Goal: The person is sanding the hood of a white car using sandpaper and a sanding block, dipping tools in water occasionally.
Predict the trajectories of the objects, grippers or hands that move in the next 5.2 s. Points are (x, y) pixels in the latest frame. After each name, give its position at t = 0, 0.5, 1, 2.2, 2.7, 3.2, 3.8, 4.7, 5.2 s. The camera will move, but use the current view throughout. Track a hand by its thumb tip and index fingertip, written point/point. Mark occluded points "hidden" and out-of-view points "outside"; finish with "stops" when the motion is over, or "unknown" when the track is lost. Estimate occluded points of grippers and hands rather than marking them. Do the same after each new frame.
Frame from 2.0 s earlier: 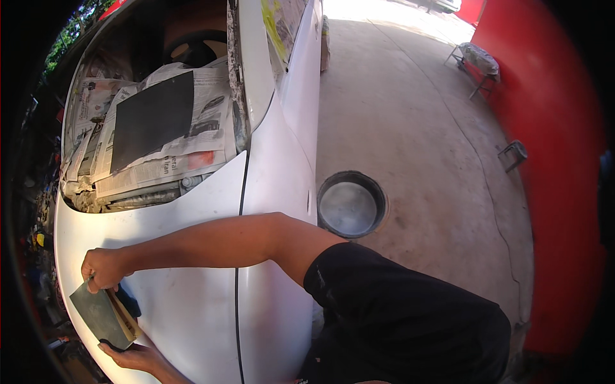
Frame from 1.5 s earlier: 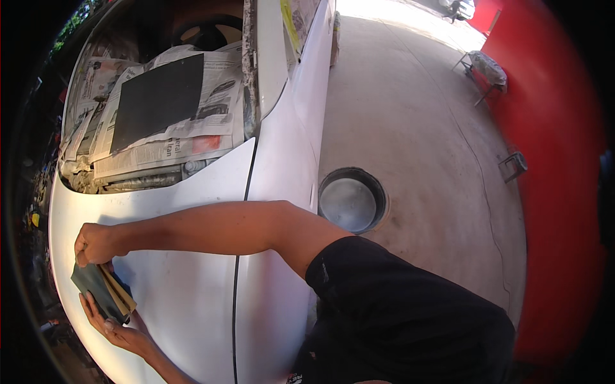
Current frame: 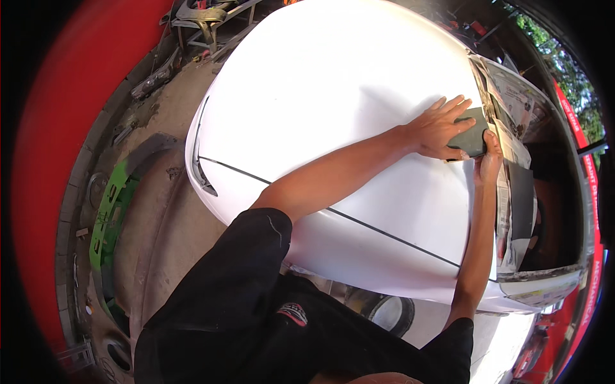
folded gray and yellow sandpaper: (469, 132) (467, 138) (453, 111) (448, 100) (448, 101) (444, 92) (437, 105) (428, 107) (347, 60)
blue-green sponge: (438, 123) (438, 123) (466, 130) (457, 143) (460, 149) (476, 184) (365, 311) (356, 311) (448, 344)
black and red sanding block: hidden hidden (455, 136) (456, 127) (457, 128) (496, 182) (387, 313) (393, 307) (393, 307)
left hand: (465, 155)/(475, 122) (452, 153)/(481, 133) (452, 121)/(454, 105) (456, 113)/(438, 113) (459, 104)/(460, 102) (449, 100)/(441, 95) (433, 131)/(428, 114) (427, 119)/(417, 95) (346, 69)/(355, 56)
right hand: (488, 129)/(483, 128) (486, 135)/(481, 131) (489, 126)/(479, 128) (433, 145)/(460, 129) (433, 146)/(469, 136) (476, 184)/(481, 186) (371, 310)/(369, 317) (357, 309)/(358, 307) (454, 352)/(454, 336)

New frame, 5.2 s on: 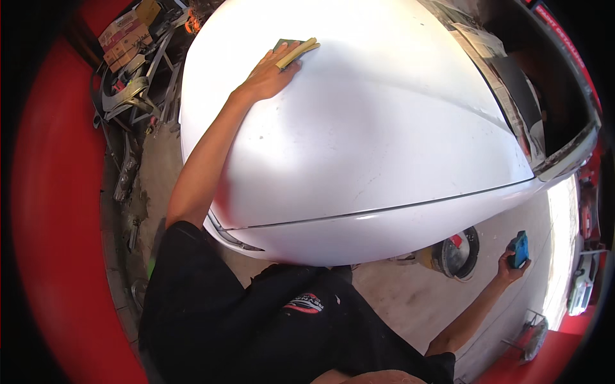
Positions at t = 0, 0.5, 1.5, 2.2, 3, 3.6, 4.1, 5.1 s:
folded gray and yellow sandpaper: (294, 53) (220, 82) (215, 93) (204, 57) (203, 52) (189, 47) (208, 99) (257, 12)
blue-green sponge: (519, 250) (320, 34) (422, 78) (404, 73) (390, 70) (375, 76) (381, 78) (364, 79)
left hand: (301, 63)/(298, 44) (232, 85)/(224, 70) (222, 97)/(218, 78) (209, 61)/(203, 54) (207, 55)/(200, 53) (194, 50)/(188, 60) (211, 100)/(214, 80) (259, 16)/(258, 8)
right hand: (527, 253)/(520, 239) (318, 21)/(318, 24) (411, 56)/(423, 66) (384, 64)/(402, 68) (365, 74)/(386, 63) (359, 82)/(373, 64) (367, 83)/(379, 62) (362, 82)/(367, 58)

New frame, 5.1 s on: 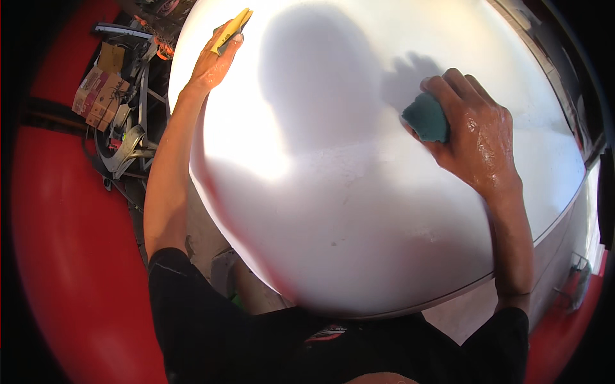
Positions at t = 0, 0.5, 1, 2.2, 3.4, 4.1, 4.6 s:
folded gray and yellow sandpaper: (231, 32) (286, 145) (266, 6) (327, 92) (271, 4) (314, 106) (369, 154)
blue-green sponge: (426, 118) (419, 121) (401, 121) (388, 135) (376, 109) (480, 58) (500, 73)
left hand: (237, 39)/(229, 25) (293, 157)/(291, 118) (277, 14)/(261, 2) (335, 110)/(332, 69) (286, 10)/outside (329, 131)/(316, 112) (330, 143)/(326, 130)
right hand: (421, 120)/(425, 88) (422, 129)/(425, 96) (405, 132)/(407, 98) (396, 140)/(399, 106) (393, 119)/(390, 85) (477, 33)/(502, 23) (434, 165)/(397, 134)

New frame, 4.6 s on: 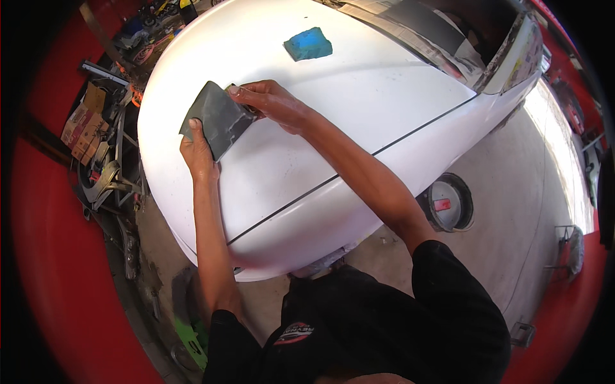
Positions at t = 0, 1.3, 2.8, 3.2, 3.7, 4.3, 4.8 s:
folded gray and yellow sandpaper: (217, 119) (405, 104) (418, 77) (397, 58) (359, 77) (288, 92) (369, 75)
left hand: (195, 116)/(208, 119) (274, 103)/(267, 87) (253, 116)/(257, 98) (242, 109)/(251, 103) (247, 106)/(251, 100) (226, 89)/(242, 91) (193, 162)/(181, 147)
right hand: (226, 102)/(233, 105) (386, 111)/(402, 85) (407, 76)/(408, 62) (394, 65)/(394, 56) (364, 87)/(355, 74) (296, 104)/(284, 96) (359, 88)/(349, 68)

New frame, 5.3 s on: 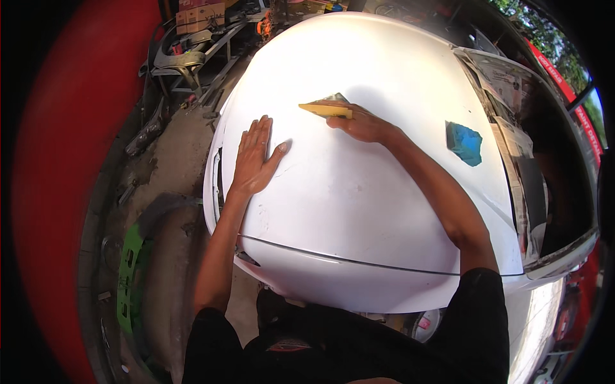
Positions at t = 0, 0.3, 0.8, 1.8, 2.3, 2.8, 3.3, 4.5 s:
folded gray and yellow sandpaper: (328, 107) (293, 95) (446, 172) (316, 117) (414, 187) (249, 105) (375, 189) (334, 174)
left hand: (288, 145)/(267, 119) (271, 145)/(258, 125) (264, 170)/(245, 142) (259, 164)/(243, 139) (260, 165)/(242, 144) (260, 162)/(237, 145) (267, 173)/(252, 152) (332, 189)/(331, 187)
right hand: (331, 123)/(321, 109) (289, 112)/(291, 107) (443, 183)/(431, 159) (318, 135)/(302, 114) (417, 203)/(398, 183) (241, 125)/(238, 112) (375, 213)/(356, 187) (356, 154)/(348, 154)

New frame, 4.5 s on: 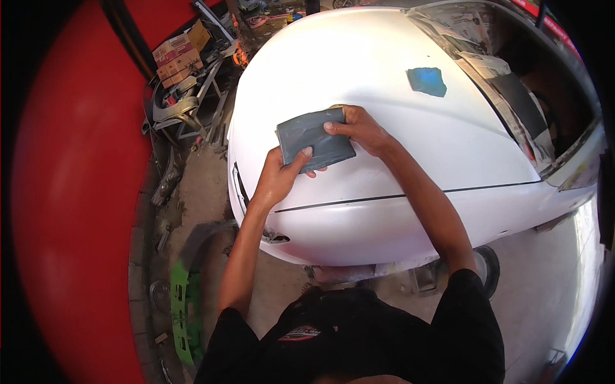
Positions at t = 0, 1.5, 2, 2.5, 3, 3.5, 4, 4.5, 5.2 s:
folded gray and yellow sandpaper: (315, 140) (271, 198) (244, 116) (237, 114) (260, 212) (266, 153) (269, 95) (294, 200) (313, 206)
left hand: (314, 148)/(318, 151) (278, 203)/(267, 178) (243, 126)/(237, 127) (241, 121)/(244, 131) (270, 216)/(252, 200) (269, 161)/(260, 143) (279, 103)/(268, 96) (295, 203)/(289, 177) (320, 217)/(312, 183)
right hand: (325, 118)/(323, 123) (425, 92)/(435, 69) (416, 87)/(425, 66) (425, 87)/(433, 66) (425, 89)/(433, 69) (416, 85)/(427, 64) (409, 82)/(422, 61) (405, 82)/(413, 67) (403, 77)/(410, 65)

